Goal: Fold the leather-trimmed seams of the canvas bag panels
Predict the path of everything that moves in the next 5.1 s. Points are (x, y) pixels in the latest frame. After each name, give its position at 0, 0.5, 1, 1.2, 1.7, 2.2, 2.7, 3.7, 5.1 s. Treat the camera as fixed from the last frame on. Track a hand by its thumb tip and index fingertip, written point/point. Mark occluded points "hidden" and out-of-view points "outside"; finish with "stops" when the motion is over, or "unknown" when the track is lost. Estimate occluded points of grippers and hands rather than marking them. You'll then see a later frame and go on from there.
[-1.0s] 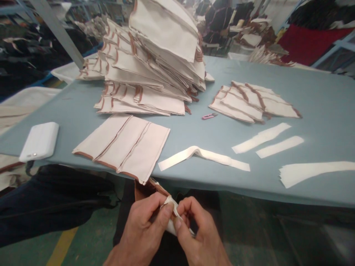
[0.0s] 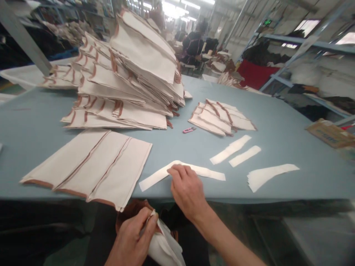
canvas bag with brown leather trim: (155, 233) (160, 223) (159, 227) (162, 230) (150, 228) (150, 229) (153, 235) (172, 231) (171, 235)
thin white strip: (181, 165) (181, 169) (185, 174) (190, 174) (188, 176) (188, 177) (186, 177) (212, 167) (211, 208)
long white strip stack: (181, 166) (181, 170) (185, 174) (188, 177) stops
left hand: (156, 214)/(153, 232) (158, 185)/(156, 176) (160, 192)/(159, 180) (161, 196)/(162, 185) (142, 200)/(140, 188) (145, 202)/(146, 190) (154, 203)/(154, 188) (167, 198)/(167, 178) (173, 198)/(173, 183)
right hand: (175, 178)/(167, 173) (177, 174)/(169, 162) (181, 181)/(185, 167) (169, 184)/(167, 183) (157, 184)/(155, 187) (158, 183)/(157, 188) (159, 181)/(158, 186) (231, 162)/(223, 159) (214, 170)/(207, 181)

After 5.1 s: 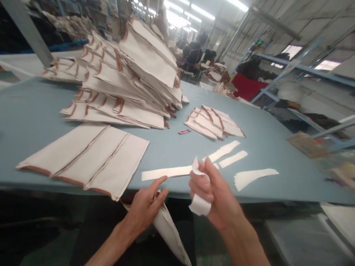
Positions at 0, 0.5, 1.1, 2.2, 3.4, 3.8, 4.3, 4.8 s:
canvas bag with brown leather trim: (162, 223) (155, 246) (163, 255) (143, 242) (144, 239) (144, 235) (144, 235) (141, 228)
thin white strip: (200, 194) (163, 228) (165, 228) (155, 225) (164, 230) (166, 231) (165, 228) (164, 227)
left hand: (166, 190)/(167, 178) (165, 231)/(171, 216) (169, 226)/(179, 225) (139, 230)/(133, 246) (153, 213)/(145, 240) (151, 210)/(142, 238) (149, 213)/(144, 239) (153, 221)/(151, 233)
right hand: (204, 158)/(197, 170) (182, 169)/(182, 182) (195, 216)/(199, 208) (156, 226)/(153, 232) (159, 224)/(162, 239) (162, 220)/(163, 232) (160, 218)/(159, 228) (158, 215)/(157, 223)

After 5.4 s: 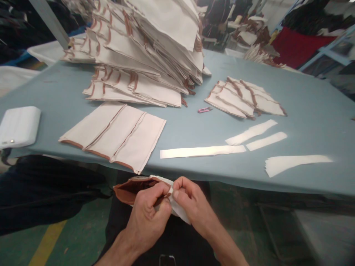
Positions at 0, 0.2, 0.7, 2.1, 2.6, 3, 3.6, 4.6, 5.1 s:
canvas bag with brown leather trim: (164, 198) (167, 205) (172, 223) (159, 226) (154, 232) (158, 229) (166, 228) (165, 235) (165, 239)
thin white strip: (179, 207) (176, 211) (178, 227) (163, 241) (167, 248) (170, 247) (178, 249) (168, 256) (171, 263)
left hand: (166, 199)/(169, 208) (163, 199)/(166, 206) (167, 203)/(170, 217) (149, 211)/(169, 208) (144, 217)/(158, 212) (156, 211)/(151, 224) (167, 207)/(165, 222) (162, 218)/(145, 231) (172, 231)/(137, 247)
right hand: (171, 192)/(175, 196) (167, 190)/(174, 197) (175, 197)/(172, 177) (169, 210)/(168, 216) (174, 212)/(169, 217) (177, 209)/(170, 214) (179, 210)/(176, 214) (173, 211)/(174, 227) (167, 217)/(180, 216)

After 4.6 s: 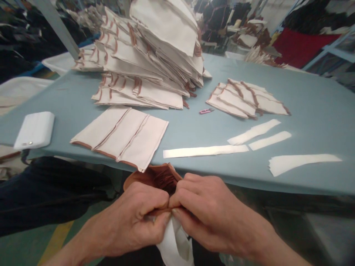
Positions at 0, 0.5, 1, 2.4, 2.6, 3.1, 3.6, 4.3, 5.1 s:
thin white strip: (172, 244) (175, 249) (133, 249) hidden hidden hidden hidden hidden hidden
left hand: (166, 211)/(150, 222) (175, 220)/(143, 235) (144, 217)/(126, 228) (175, 186)/(176, 208) (177, 194)/(170, 207) (163, 187)/(169, 197) (163, 191)/(175, 197) (164, 198)/(166, 205) (169, 214)/(157, 216)
right hand: (176, 203)/(177, 218) (171, 208)/(182, 209) (208, 193)/(218, 213) (182, 193)/(192, 198) (183, 193)/(187, 198) (184, 190)/(185, 197) (185, 198)/(186, 202) (179, 198)/(180, 204) (174, 213)/(180, 218)

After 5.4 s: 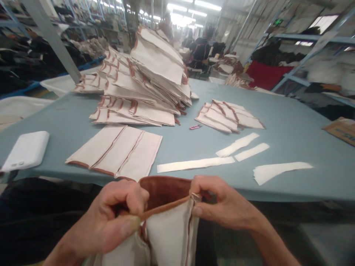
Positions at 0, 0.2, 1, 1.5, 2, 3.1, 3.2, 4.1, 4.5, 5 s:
canvas bag with brown leather trim: (161, 233) (174, 227) (182, 228) (178, 229) (175, 230) (175, 237) (177, 239) (178, 237) (181, 231) (185, 236)
left hand: (144, 216)/(125, 229) (154, 207)/(154, 206) (168, 196)/(170, 203) (168, 195)/(170, 201) (164, 200)/(163, 213) (169, 209)/(161, 224) (169, 215)/(159, 231) (157, 230)/(142, 251) (154, 211)/(140, 227) (179, 213)/(178, 223)
right hand: (185, 210)/(200, 209) (195, 216)/(220, 217) (187, 200)/(196, 207) (182, 197)/(184, 205) (178, 201)/(180, 208) (181, 214)/(180, 220) (174, 221)/(178, 223) (183, 218)/(190, 210) (199, 225)/(211, 217) (180, 235)/(197, 216)

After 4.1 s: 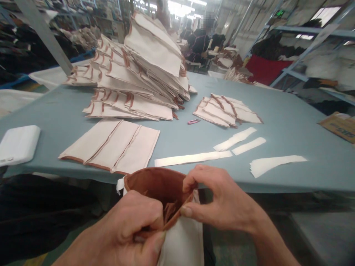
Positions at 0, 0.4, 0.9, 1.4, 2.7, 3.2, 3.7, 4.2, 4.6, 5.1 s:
canvas bag with brown leather trim: (175, 229) (178, 224) (182, 229) (178, 222) (182, 224) (183, 226) (183, 226) (183, 227) (184, 230) (184, 232)
left hand: (153, 223)/(138, 244) (150, 204)/(135, 221) (176, 205)/(175, 216) (172, 200)/(173, 217) (178, 200)/(172, 219) (180, 203)/(173, 222) (174, 200)/(171, 220) (178, 209)/(170, 222) (174, 214)/(172, 225) (177, 212)/(175, 222)
right hand: (179, 211)/(187, 203) (195, 217)/(208, 209) (177, 227)/(193, 209) (174, 215)/(185, 206) (180, 212)/(189, 213) (181, 214)/(191, 215) (180, 214)/(192, 216) (179, 211)/(192, 215) (178, 213)/(193, 216) (181, 209)/(189, 214)

